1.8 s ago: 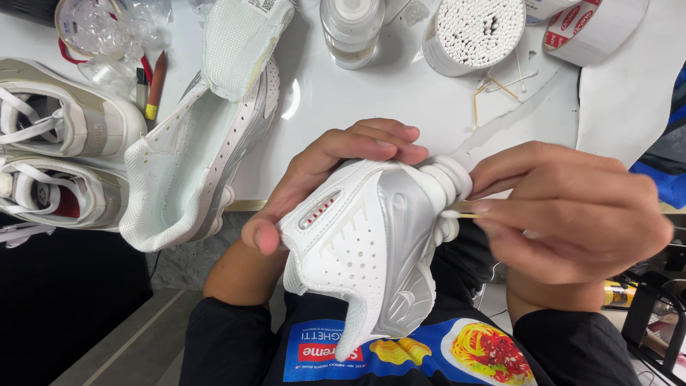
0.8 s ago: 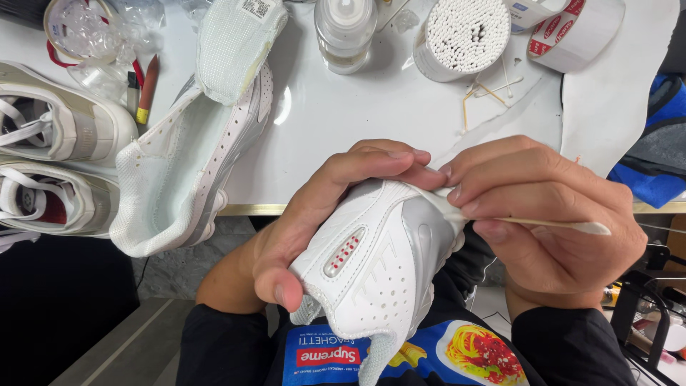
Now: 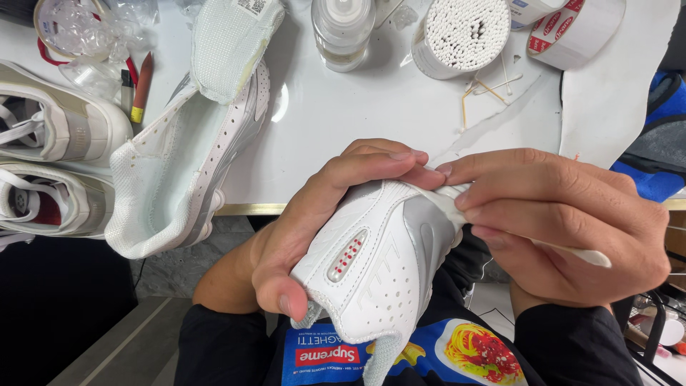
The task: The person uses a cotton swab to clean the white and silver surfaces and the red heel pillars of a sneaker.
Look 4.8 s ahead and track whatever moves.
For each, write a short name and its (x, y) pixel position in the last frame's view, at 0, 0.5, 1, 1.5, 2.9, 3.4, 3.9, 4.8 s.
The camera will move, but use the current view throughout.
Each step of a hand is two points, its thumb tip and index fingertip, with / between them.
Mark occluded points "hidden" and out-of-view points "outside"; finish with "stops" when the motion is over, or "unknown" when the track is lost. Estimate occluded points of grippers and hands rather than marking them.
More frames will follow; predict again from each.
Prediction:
wooden cotton swab: (533, 236) (535, 229) (505, 238) (495, 250) (494, 233) (489, 232) (487, 249) (492, 253)
left hand: (290, 303)/(408, 161) (286, 311)/(408, 162) (291, 295)/(410, 157) (296, 301)/(411, 162) (294, 292)/(405, 147) (295, 287)/(404, 146) (282, 293)/(407, 154) (283, 299)/(409, 154)
right hand: (461, 217)/(472, 206) (473, 206)/(486, 199) (458, 225)/(474, 215) (446, 234)/(464, 228) (453, 209)/(462, 205) (442, 217)/(459, 210) (439, 236)/(453, 227) (439, 222)/(451, 223)

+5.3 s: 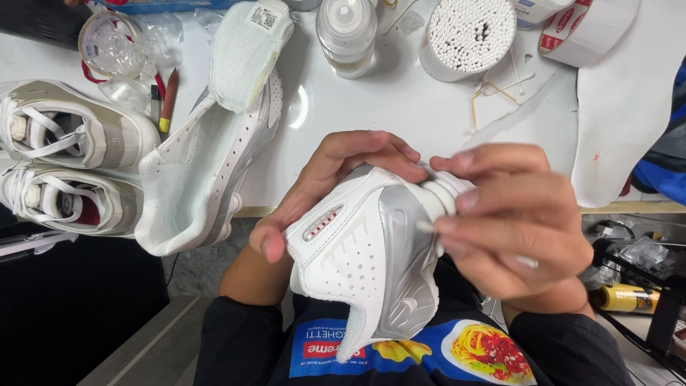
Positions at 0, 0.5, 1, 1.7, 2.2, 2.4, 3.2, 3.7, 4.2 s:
white and silver sneaker: (367, 252) (373, 251) (374, 255) (374, 286) (368, 277) (368, 287) (369, 269) (371, 258) (367, 257)
wooden cotton swab: (477, 243) (474, 256) (481, 241) (467, 229) (495, 209) (487, 219) (479, 211) (467, 210) (461, 211)
left hand: (268, 255)/(385, 139) (279, 250)/(392, 140) (279, 255)/(396, 138) (280, 278)/(409, 133) (270, 278)/(401, 136) (272, 294)/(408, 146) (274, 266)/(401, 133) (276, 246)/(393, 122) (274, 234)/(386, 115)
right hand: (437, 232)/(444, 228) (420, 241)/(427, 236) (426, 221)/(437, 217) (423, 221)/(430, 210) (448, 204)/(452, 194) (443, 216)/(447, 206) (434, 215)/(438, 204) (429, 193)/(433, 188) (430, 193)/(430, 192)

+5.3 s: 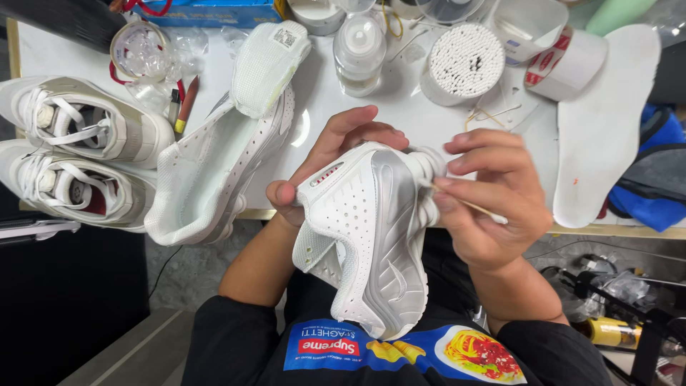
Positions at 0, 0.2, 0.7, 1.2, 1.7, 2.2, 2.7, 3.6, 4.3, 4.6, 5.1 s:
white and silver sneaker: (367, 234) (367, 230) (370, 230) (365, 226) (364, 239) (356, 246) (364, 251) (375, 225) (369, 263) (367, 259) (350, 231)
wooden cotton swab: (463, 202) (438, 211) (432, 229) (470, 206) (484, 199) (474, 191) (476, 183) (517, 200) (482, 228) (471, 227) (462, 224)
left hand: (278, 194)/(375, 110) (276, 192)/(371, 110) (281, 189)/(371, 111) (268, 189)/(358, 119) (256, 224)/(356, 141) (244, 227)/(346, 145) (259, 209)/(357, 121) (282, 266)/(382, 113) (402, 249)/(423, 203) (390, 241)/(409, 198) (402, 229)/(409, 184)
right hand: (430, 189)/(441, 180) (411, 201)/(420, 194) (409, 216)/(418, 210) (446, 191)/(452, 190) (459, 194)/(458, 195) (454, 195)/(448, 196) (455, 184)/(448, 182) (495, 191)/(493, 178) (472, 226)/(482, 220) (473, 220)/(488, 220) (463, 220)/(471, 212)

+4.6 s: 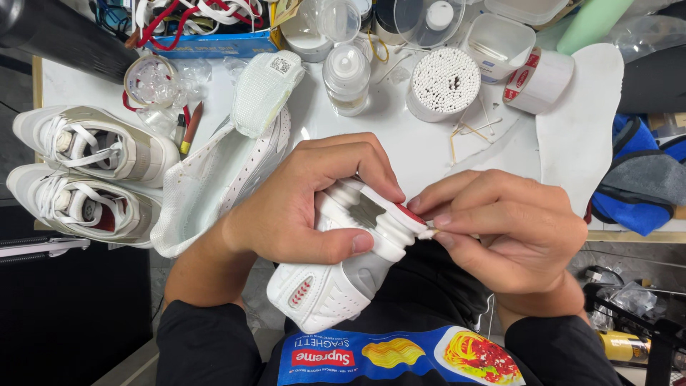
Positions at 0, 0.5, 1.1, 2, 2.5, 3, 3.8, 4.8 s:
white and silver sneaker: (343, 263) (329, 239) (331, 233) (332, 233) (331, 233) (343, 236) (346, 250) (364, 214)
wooden cotton swab: (437, 233) (427, 230) (426, 226) (423, 220) (420, 222) (437, 219) (443, 244) (469, 203)
left hand: (363, 246)/(380, 208) (375, 236)/(381, 195) (386, 246)/(385, 192) (384, 238)/(386, 188) (383, 240)/(385, 190) (402, 245)/(397, 192) (411, 280)/(409, 220) (406, 214)/(427, 165)
right hand: (439, 227)/(450, 225) (429, 226)/(432, 218) (428, 224)/(438, 214) (427, 214)/(432, 208) (424, 218)/(427, 209) (442, 221)/(449, 207) (447, 245)/(452, 229) (443, 199)/(452, 193)

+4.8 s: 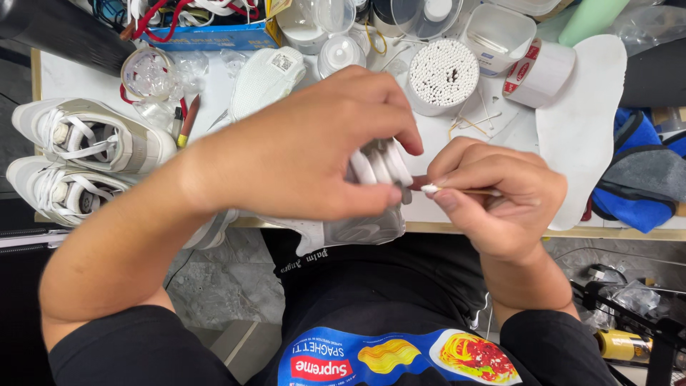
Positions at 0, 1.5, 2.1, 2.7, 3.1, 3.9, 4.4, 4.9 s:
white and silver sneaker: (354, 202) (362, 199) (360, 201) (359, 203) (365, 207) (358, 254) (332, 245) (347, 251)
wooden cotton swab: (461, 191) (432, 202) (431, 206) (422, 206) (431, 214) (440, 298) (446, 309) (450, 296)
left hand: (396, 200)/(416, 151) (390, 209)/(435, 133) (390, 212)/(440, 134) (397, 212)/(439, 136) (399, 222)/(448, 144) (425, 290)/(416, 149) (445, 286)/(465, 196) (458, 310)/(497, 207)
right hand: (435, 188)/(443, 181) (424, 188)/(439, 196) (423, 196)/(437, 196) (416, 197)/(430, 198) (423, 201)/(438, 201) (435, 290)/(447, 282) (453, 298)/(462, 301) (460, 295)/(466, 296)

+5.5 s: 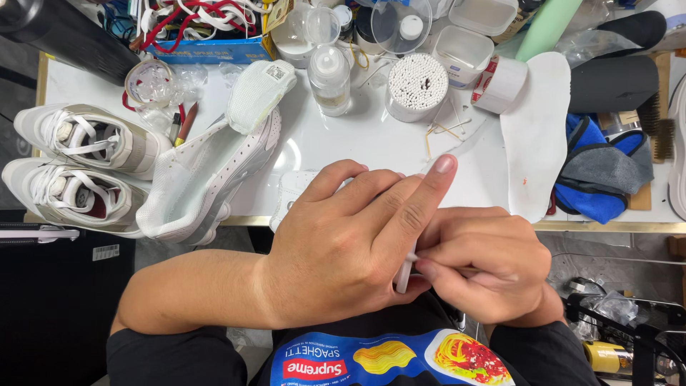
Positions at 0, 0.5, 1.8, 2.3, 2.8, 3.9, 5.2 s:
white and silver sneaker: (319, 206) (356, 213) (311, 200) (306, 201) (303, 200) (370, 206) (350, 155)
wooden cotton swab: (416, 258) (417, 256) (423, 250) (412, 247) (452, 224) (445, 211) (406, 162)
left hand: (426, 273)/(443, 152) (439, 252)/(428, 116) (441, 247)/(425, 124) (414, 251)/(415, 145) (407, 265)/(414, 137) (407, 253)/(426, 80) (376, 127)/(377, 18)
right hand: (422, 261)/(428, 259) (423, 251)/(428, 251) (425, 242)/(428, 241) (421, 246)/(421, 242) (429, 208)/(433, 213) (453, 210)/(444, 205) (413, 160)/(407, 162)

